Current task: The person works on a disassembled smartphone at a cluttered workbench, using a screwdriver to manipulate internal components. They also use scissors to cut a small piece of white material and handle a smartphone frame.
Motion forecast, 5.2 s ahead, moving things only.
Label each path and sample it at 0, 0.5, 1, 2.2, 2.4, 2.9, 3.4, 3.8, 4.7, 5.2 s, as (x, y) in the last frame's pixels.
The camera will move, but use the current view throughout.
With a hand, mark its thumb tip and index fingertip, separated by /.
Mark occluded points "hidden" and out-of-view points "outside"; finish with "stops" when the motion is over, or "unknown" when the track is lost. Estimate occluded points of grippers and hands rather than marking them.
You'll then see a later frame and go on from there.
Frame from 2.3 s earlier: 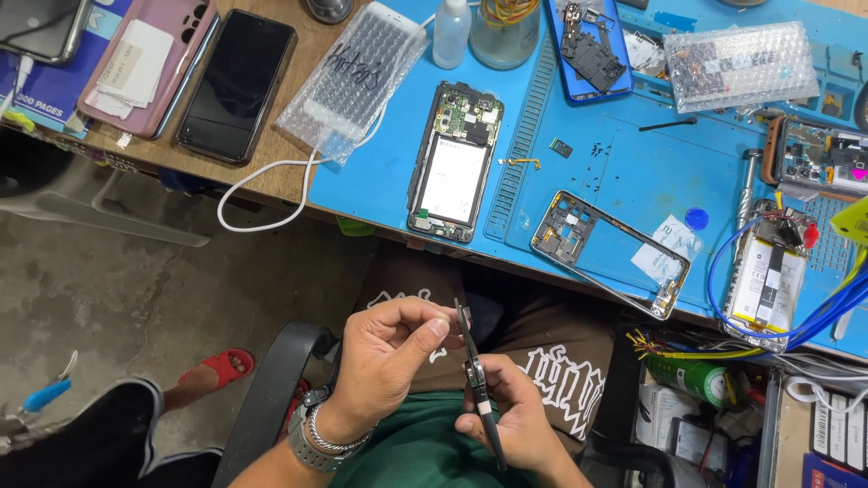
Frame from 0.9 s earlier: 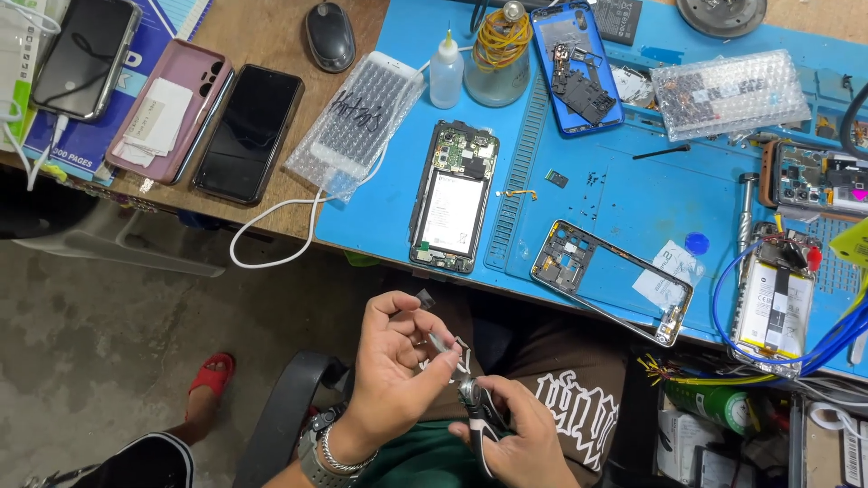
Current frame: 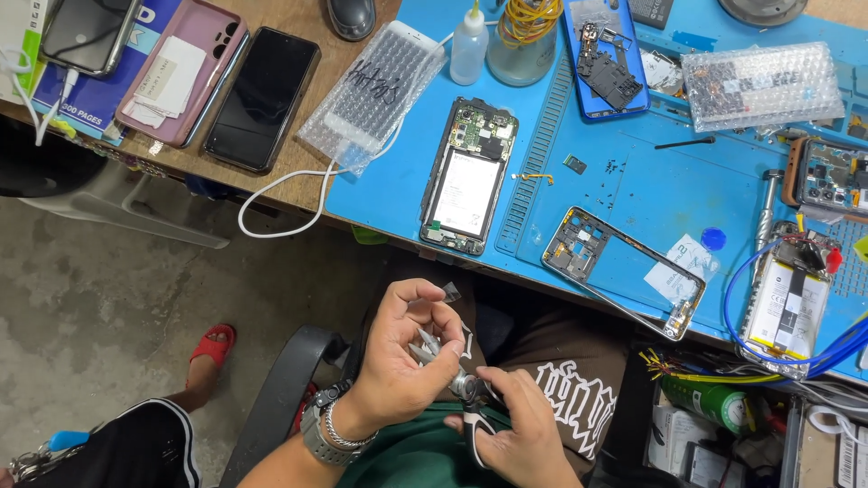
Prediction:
black and white handled scissors: (467, 389) (595, 443) outside hidden hidden hidden hidden hidden hidden hidden
small dark tape scrap: (452, 291) (504, 303) (551, 314) (569, 336) (563, 335) (562, 339) (522, 324) (457, 280) hidden hidden
tiny white adhesive strip: (458, 347) hidden hidden (593, 391) (581, 394) (563, 390) (556, 391) (538, 388) (546, 385) (553, 386)
right hand: (447, 419)/(481, 371) outside/(629, 454) outside (587, 400)/(595, 398) (579, 399)/(585, 399) (566, 397)/(560, 386) (576, 411)/(567, 405) (557, 400)/(550, 399) (556, 394)/(550, 393) (563, 394)/(556, 397)

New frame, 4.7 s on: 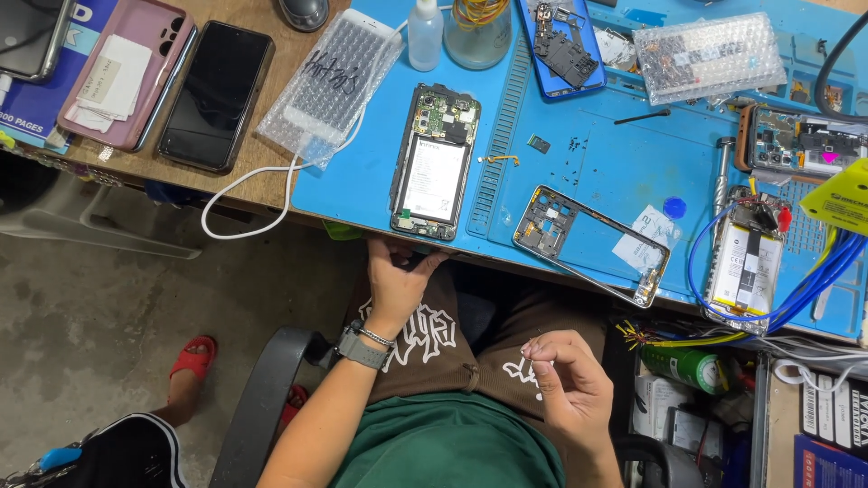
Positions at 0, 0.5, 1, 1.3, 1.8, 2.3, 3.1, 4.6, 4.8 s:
tiny white adhesive strip: (528, 351) (534, 352) (534, 337) (551, 328) (598, 294) hidden hidden hidden hidden
left hand: (441, 254)/(412, 236) (442, 255)/(438, 250) (526, 342)/(532, 335) (551, 330)/(552, 324) (580, 288)/(587, 294) (589, 239)/(596, 234) (580, 194)/(577, 198) (586, 199)/(577, 205) (586, 199)/(578, 205)
right hand: (537, 359)/(532, 359) (544, 358)/(538, 361) (574, 329)/(567, 329) (566, 329)/(560, 327) (612, 307)/(612, 293) (640, 264)/(636, 268) (605, 218)/(602, 227) (603, 221)/(602, 229) (622, 229)/(621, 231)

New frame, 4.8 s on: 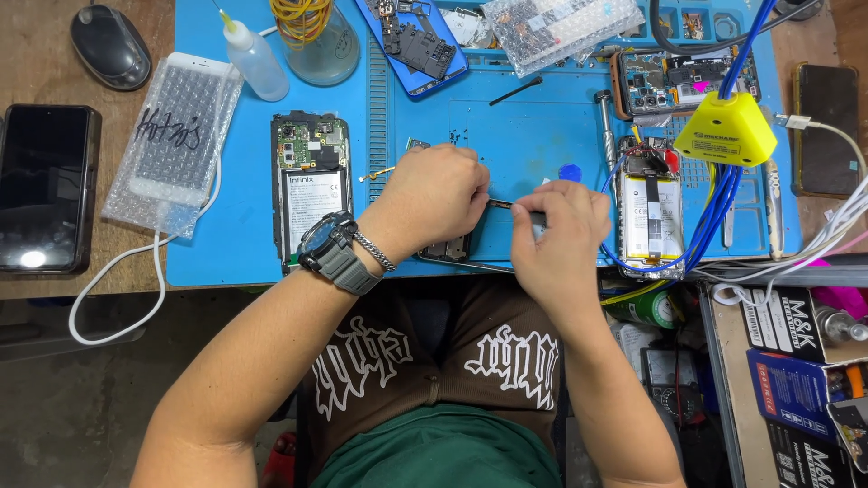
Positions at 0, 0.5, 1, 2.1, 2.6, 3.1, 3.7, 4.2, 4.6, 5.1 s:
left hand: (475, 192)/(470, 199) (477, 195)/(473, 193) (487, 198)/(477, 191) (499, 202)/(477, 187) (494, 204)/(479, 194) (499, 210)/(485, 196) (501, 187)/(480, 189) (498, 200)/(487, 189) (498, 182)/(482, 181) (502, 204)/(493, 203)

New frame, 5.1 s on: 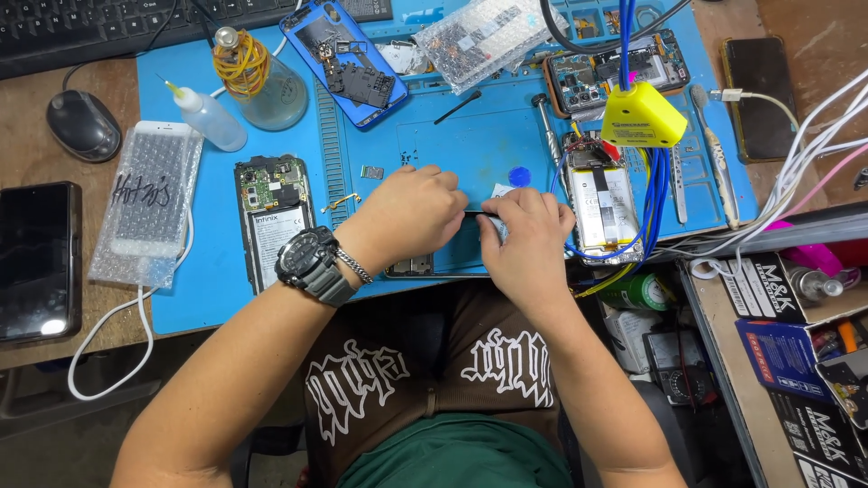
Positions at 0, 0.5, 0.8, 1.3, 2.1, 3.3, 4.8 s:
hollow smartphone frame: (458, 245) (460, 245) (461, 246) (460, 244) (460, 244) (456, 245) (497, 334)
left hand: (457, 212)/(450, 213) (458, 218)/(449, 211) (449, 215)/(442, 212) (447, 215)/(448, 211) (455, 221)/(450, 211) (431, 214)/(441, 212) (448, 303)/(455, 309)
right hand: (485, 220)/(486, 214) (484, 215)/(484, 214) (484, 216)/(483, 214) (475, 216)/(471, 212) (478, 216)/(472, 213) (464, 216)/(471, 217) (513, 387)/(492, 258)

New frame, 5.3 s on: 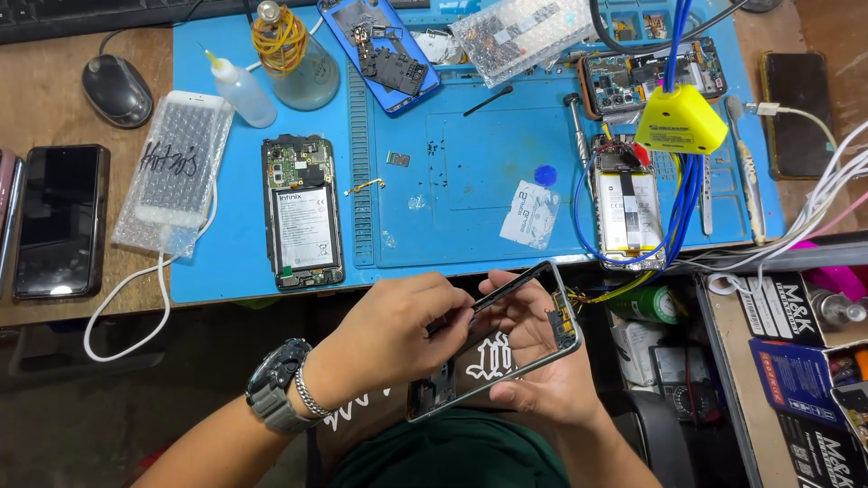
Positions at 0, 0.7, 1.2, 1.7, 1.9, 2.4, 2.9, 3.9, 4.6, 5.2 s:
hollow smartphone frame: (494, 342) (483, 352) (491, 363) (489, 357) (488, 357) (494, 350) (483, 345) (468, 343) (499, 218) (524, 181)
left hand: (468, 313)/(466, 313) (464, 317)/(460, 322) (458, 327)/(460, 336) (453, 324)/(451, 334) (455, 324)/(450, 339) (451, 316)/(460, 320) (446, 320)/(447, 325) (427, 313)/(435, 313) (460, 194)/(470, 201) (474, 227)/(467, 159)
right hand: (501, 389)/(496, 278) (481, 414)/(494, 295) (496, 422)/(486, 299) (499, 411)/(482, 295) (499, 413)/(479, 297) (507, 397)/(483, 281) (503, 395)/(486, 277) (485, 401)/(472, 275) (531, 234)/(503, 173) (547, 207)/(538, 148)

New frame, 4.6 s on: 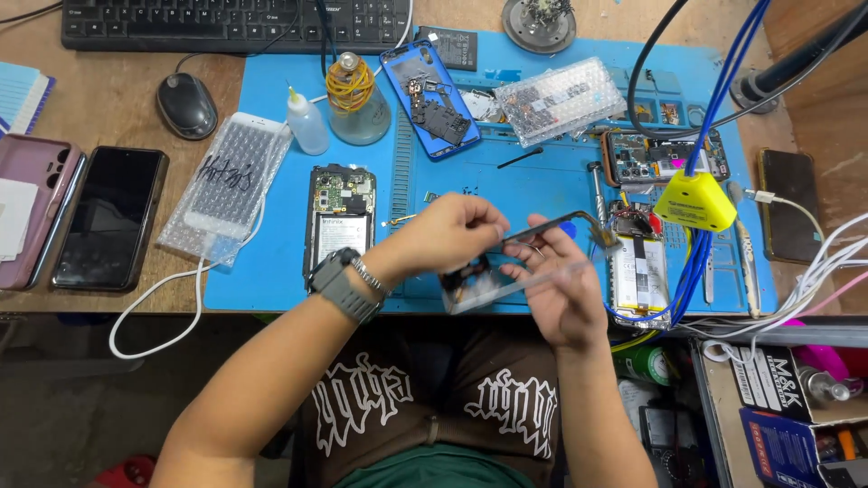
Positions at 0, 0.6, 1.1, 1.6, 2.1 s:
hollow smartphone frame: (526, 262) (553, 232) (523, 293) (504, 310) (494, 327)
left hand: (494, 236)/(500, 243) (508, 268)/(502, 205) (463, 283)/(503, 231) (465, 279)/(483, 241) (471, 261)/(480, 247)
right hand: (556, 280)/(532, 222) (571, 257)/(564, 203) (616, 266)/(505, 255) (556, 303)/(465, 288) (536, 308)/(459, 301)

